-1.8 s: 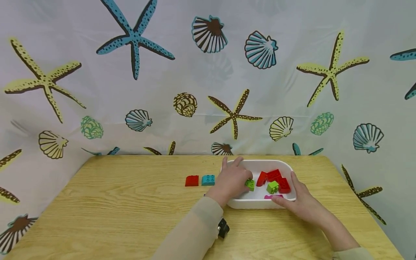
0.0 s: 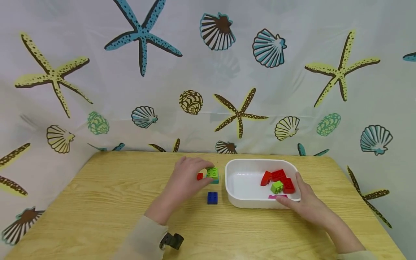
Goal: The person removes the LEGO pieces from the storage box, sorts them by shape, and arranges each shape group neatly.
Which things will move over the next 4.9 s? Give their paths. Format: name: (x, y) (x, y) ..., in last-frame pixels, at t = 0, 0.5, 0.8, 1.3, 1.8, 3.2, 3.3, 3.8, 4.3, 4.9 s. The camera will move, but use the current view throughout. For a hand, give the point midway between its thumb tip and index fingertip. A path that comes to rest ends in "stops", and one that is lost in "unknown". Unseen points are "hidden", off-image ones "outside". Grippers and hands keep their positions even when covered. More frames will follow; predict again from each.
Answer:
lime green square LEGO brick: (213, 173) (199, 181) (198, 187) (197, 193) stops
left hand: (203, 169) (192, 177) (189, 183) (189, 188) (189, 189) (214, 169) (220, 168) (244, 170) (253, 172) (256, 175)

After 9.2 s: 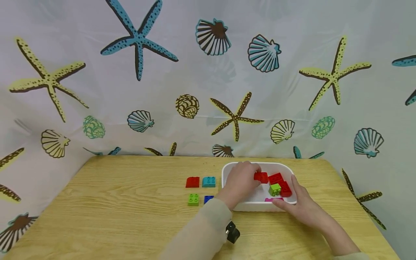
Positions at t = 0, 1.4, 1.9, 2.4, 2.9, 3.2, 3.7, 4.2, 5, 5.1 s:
red curved LEGO brick: (261, 177) (187, 172) (176, 177) (175, 182) stops
left hand: (244, 174) (177, 169) (168, 172) (168, 176) (168, 177) (168, 176) (168, 176) (167, 175) (183, 161) (189, 160)

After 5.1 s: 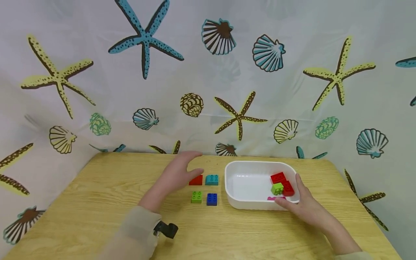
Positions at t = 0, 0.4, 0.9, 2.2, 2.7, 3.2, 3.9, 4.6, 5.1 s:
red curved LEGO brick: (278, 178) (278, 178) (278, 178) (281, 178) (280, 178) (281, 178) (283, 181) (288, 186) (287, 186)
left hand: (193, 158) (221, 161) (247, 170) (263, 173) (263, 174) (263, 172) (265, 175) (267, 180) (267, 180)

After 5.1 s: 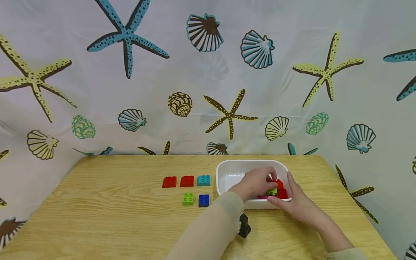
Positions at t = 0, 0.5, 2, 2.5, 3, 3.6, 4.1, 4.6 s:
red curved LEGO brick: (278, 184) (270, 179) (219, 173) (200, 174) (184, 170) (164, 172) (155, 175) (152, 181)
left hand: (258, 179) (255, 172) (209, 169) (191, 170) (175, 166) (158, 167) (149, 169) (148, 174)

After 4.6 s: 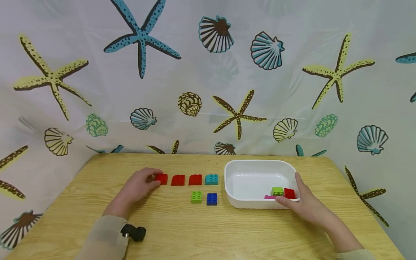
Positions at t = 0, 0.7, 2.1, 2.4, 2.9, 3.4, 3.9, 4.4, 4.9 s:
left hand: (157, 172) (156, 173) (179, 154) (201, 155) (231, 163) (250, 171) (261, 175) (267, 178) (271, 180)

